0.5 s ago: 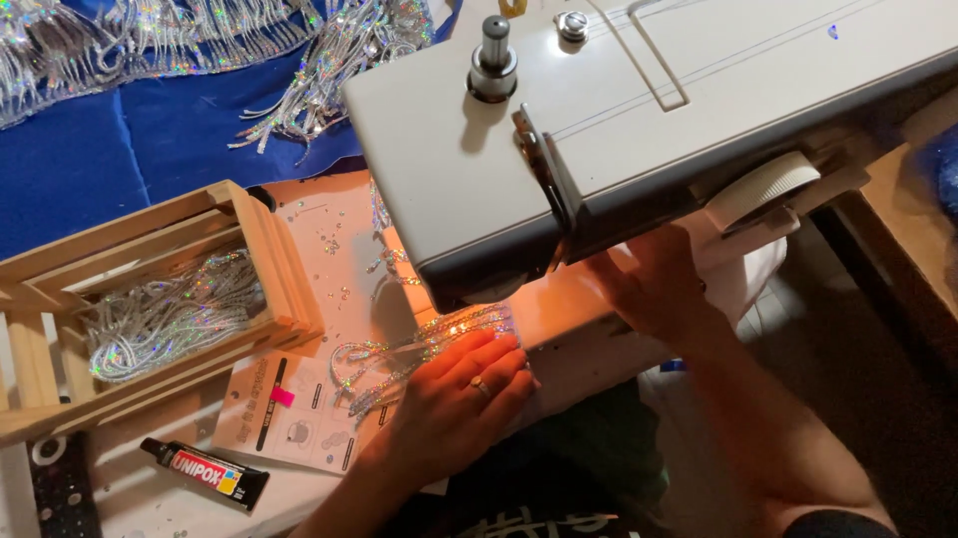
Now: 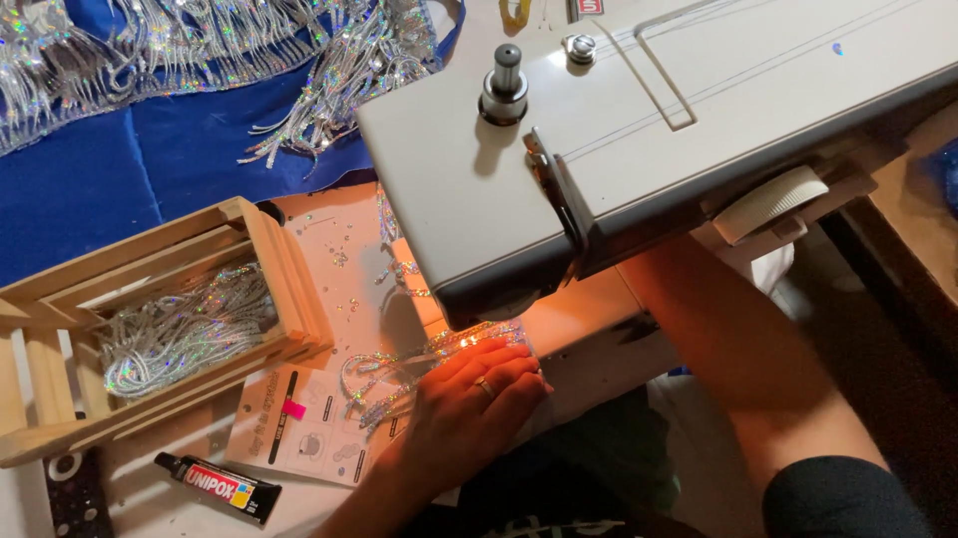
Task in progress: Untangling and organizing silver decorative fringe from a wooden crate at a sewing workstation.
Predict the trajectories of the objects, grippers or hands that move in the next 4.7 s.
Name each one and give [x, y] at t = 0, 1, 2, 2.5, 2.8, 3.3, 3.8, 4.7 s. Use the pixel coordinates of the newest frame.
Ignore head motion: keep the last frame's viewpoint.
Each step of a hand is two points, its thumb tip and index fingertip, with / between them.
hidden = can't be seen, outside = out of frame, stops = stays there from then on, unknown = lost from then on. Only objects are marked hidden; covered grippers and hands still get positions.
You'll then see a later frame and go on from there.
left hand: [545, 386]/[539, 382] [549, 378]/[540, 373] [530, 384]/[535, 380] [535, 392]/[531, 385] [532, 416]/[536, 415] [438, 459]/[413, 458] [185, 458]/[223, 492] [550, 395]/[550, 371]
right hand: [578, 234]/[584, 232] [605, 239]/[613, 241] [591, 254]/[607, 261] [560, 376]/[565, 369] [547, 379]/[563, 373] [552, 383]/[565, 372] [554, 385]/[567, 370] [560, 407]/[573, 394]

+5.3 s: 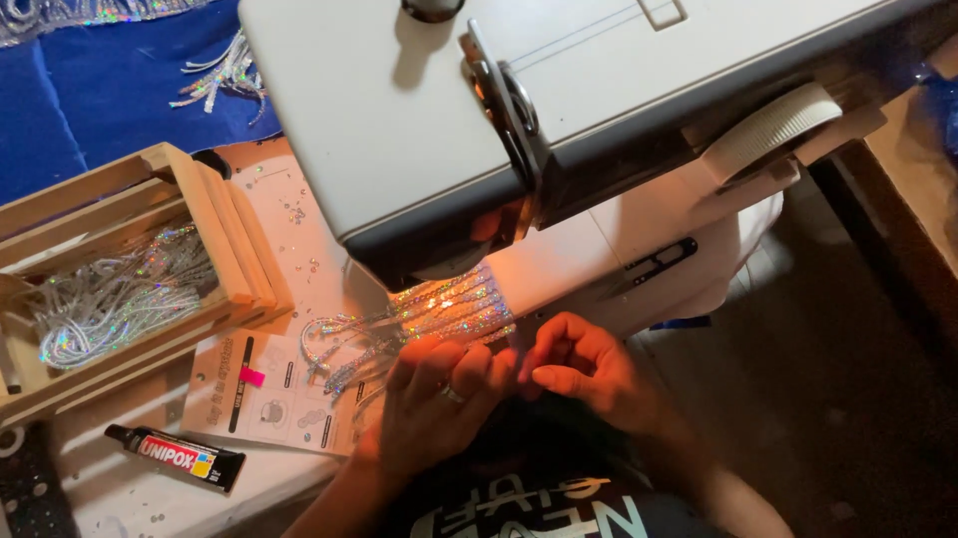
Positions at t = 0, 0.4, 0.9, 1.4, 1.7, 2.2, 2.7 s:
left hand: [507, 370]/[507, 356] [544, 422]/[517, 385] [534, 397]/[524, 400] [516, 395]/[512, 389] [524, 371]/[530, 368] [519, 363]/[525, 375] [518, 367]/[526, 372]

